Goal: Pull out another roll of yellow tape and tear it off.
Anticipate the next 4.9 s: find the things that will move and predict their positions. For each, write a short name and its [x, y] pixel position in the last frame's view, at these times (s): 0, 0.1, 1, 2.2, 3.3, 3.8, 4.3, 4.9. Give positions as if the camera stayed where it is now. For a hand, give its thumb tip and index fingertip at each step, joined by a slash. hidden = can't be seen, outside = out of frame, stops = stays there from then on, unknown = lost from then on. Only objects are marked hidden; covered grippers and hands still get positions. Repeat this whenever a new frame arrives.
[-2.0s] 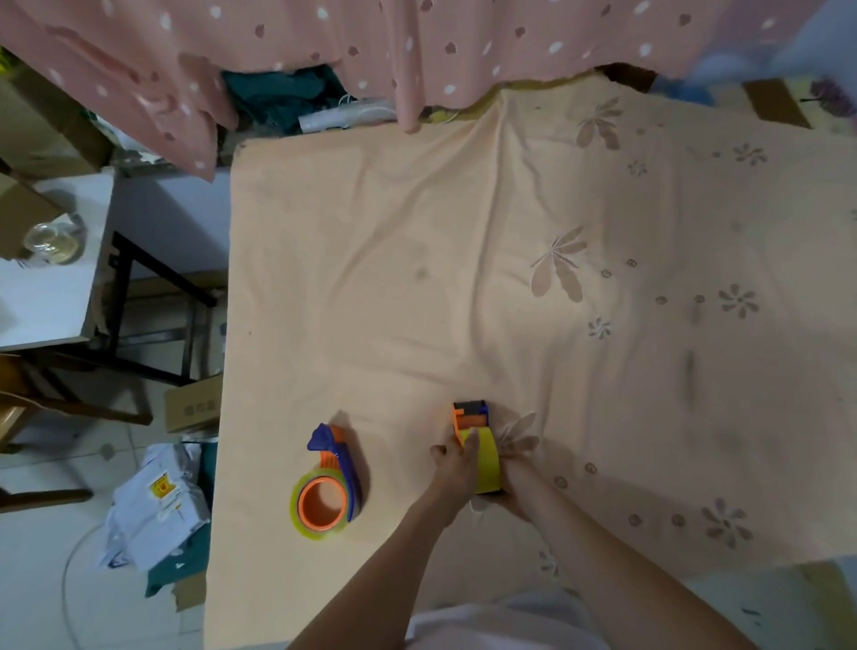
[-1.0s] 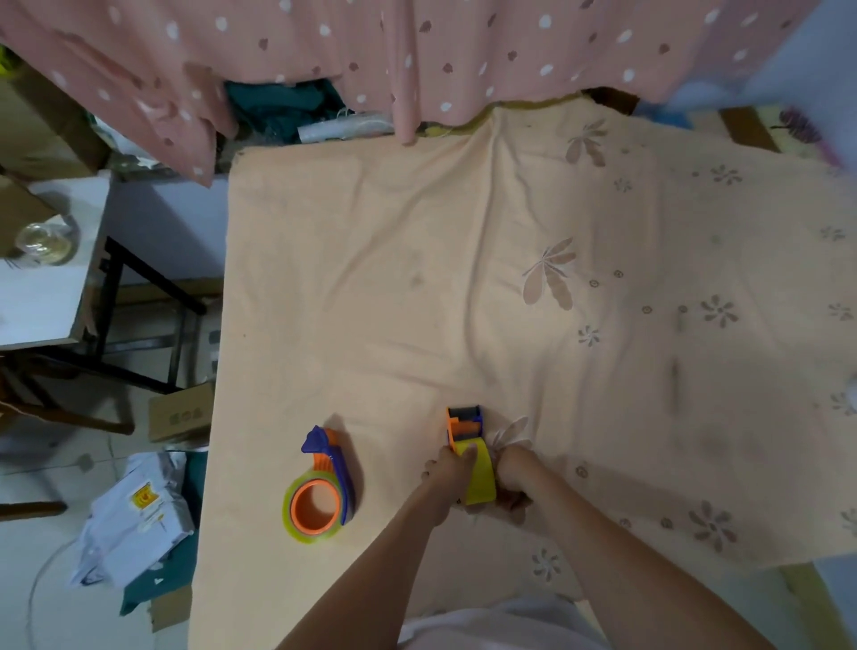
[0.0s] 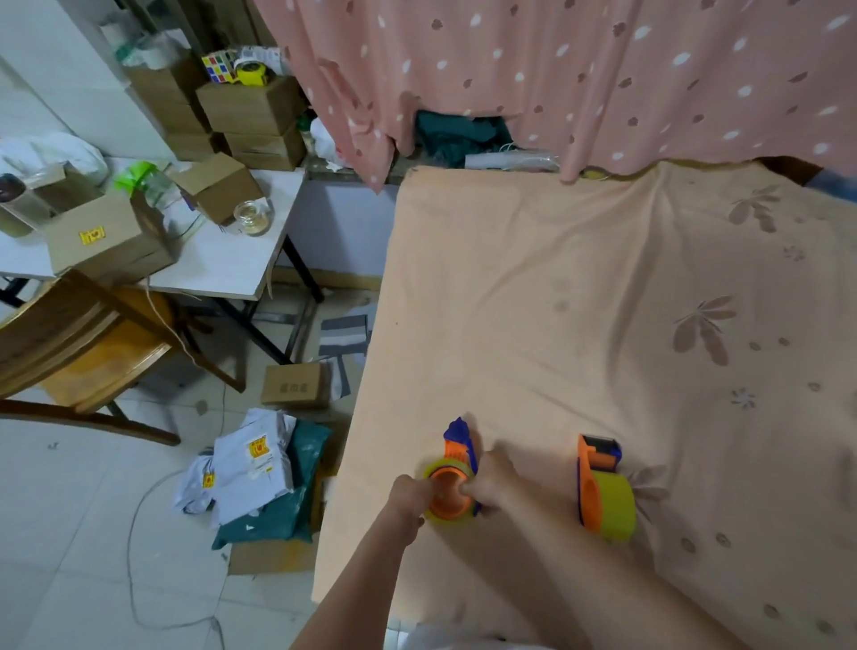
orange and blue dispenser with yellow tape: [451, 477] [453, 476] [550, 441] [588, 450] [609, 453] [623, 455] [642, 465] [643, 451]
left hand: [437, 487]/[421, 488] [443, 490]/[431, 490] [587, 479]/[556, 425] [637, 472]/[580, 418] [641, 478]/[601, 419] [659, 464]/[619, 419] [685, 487]/[655, 434] [680, 473]/[658, 422]
right hand: [466, 491]/[478, 477] [467, 491]/[476, 452] [604, 426]/[584, 410] [603, 450]/[603, 453] [693, 371]/[675, 377] [658, 357]/[647, 361] [676, 361]/[675, 358] [669, 340]/[666, 337]

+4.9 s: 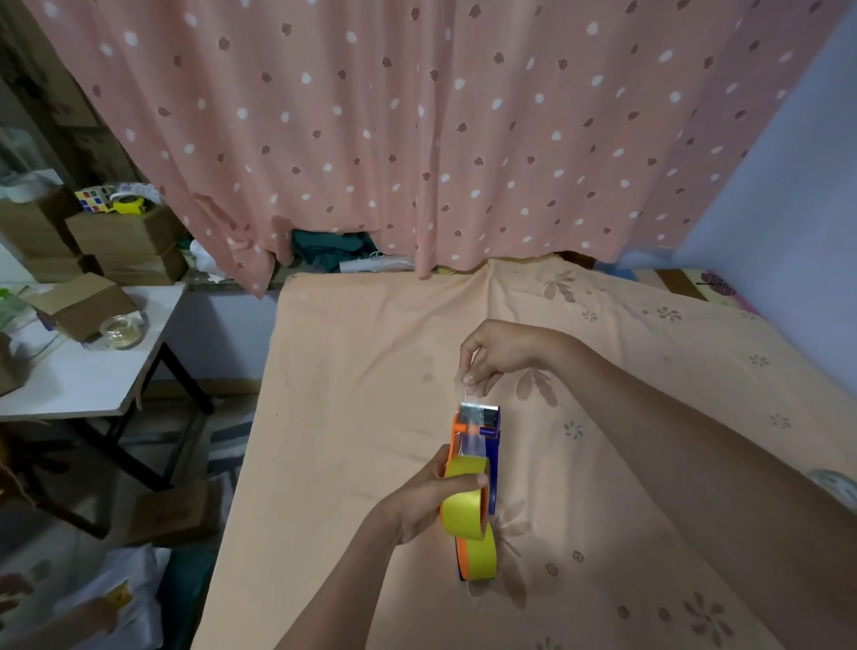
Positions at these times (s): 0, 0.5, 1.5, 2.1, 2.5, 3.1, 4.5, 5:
orange and blue dispenser with yellow tape: [470, 477] [462, 476] [428, 473] [408, 464] [395, 445] [406, 452] [409, 523] [409, 528]
left hand: [488, 485]/[480, 451] [478, 491]/[471, 455] [420, 476]/[435, 467] [386, 445]/[428, 456] [370, 420]/[438, 438] [382, 427]/[430, 443] [415, 502]/[413, 520] [414, 508]/[404, 527]
right hand: [468, 382]/[468, 381] [488, 378]/[488, 378] [484, 368]/[472, 371] [471, 371]/[461, 368] [456, 388]/[459, 380] [441, 432]/[420, 429] unknown

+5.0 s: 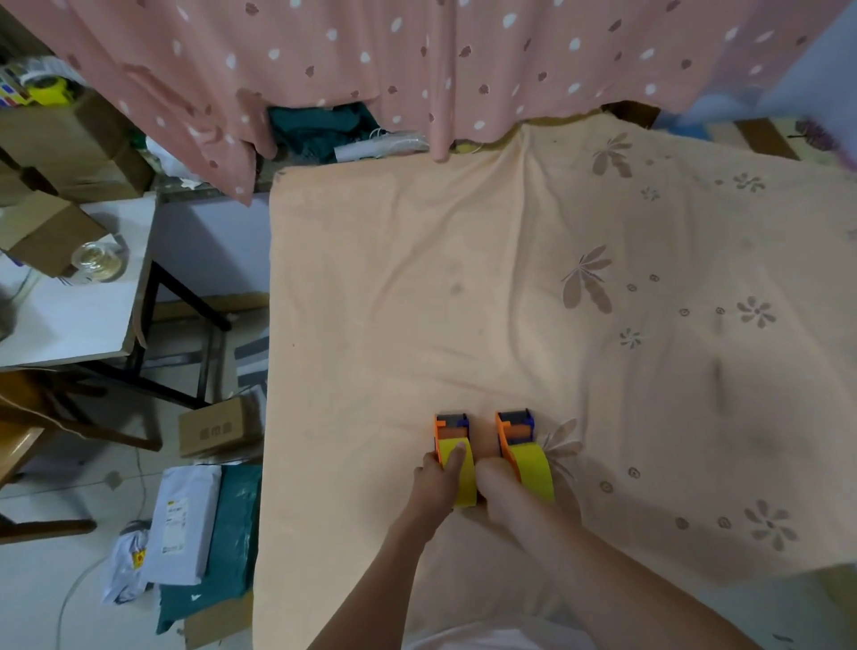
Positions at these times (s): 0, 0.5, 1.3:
right hand: [469, 451]/[460, 457] [472, 433]/[480, 425] [470, 434]/[488, 422]

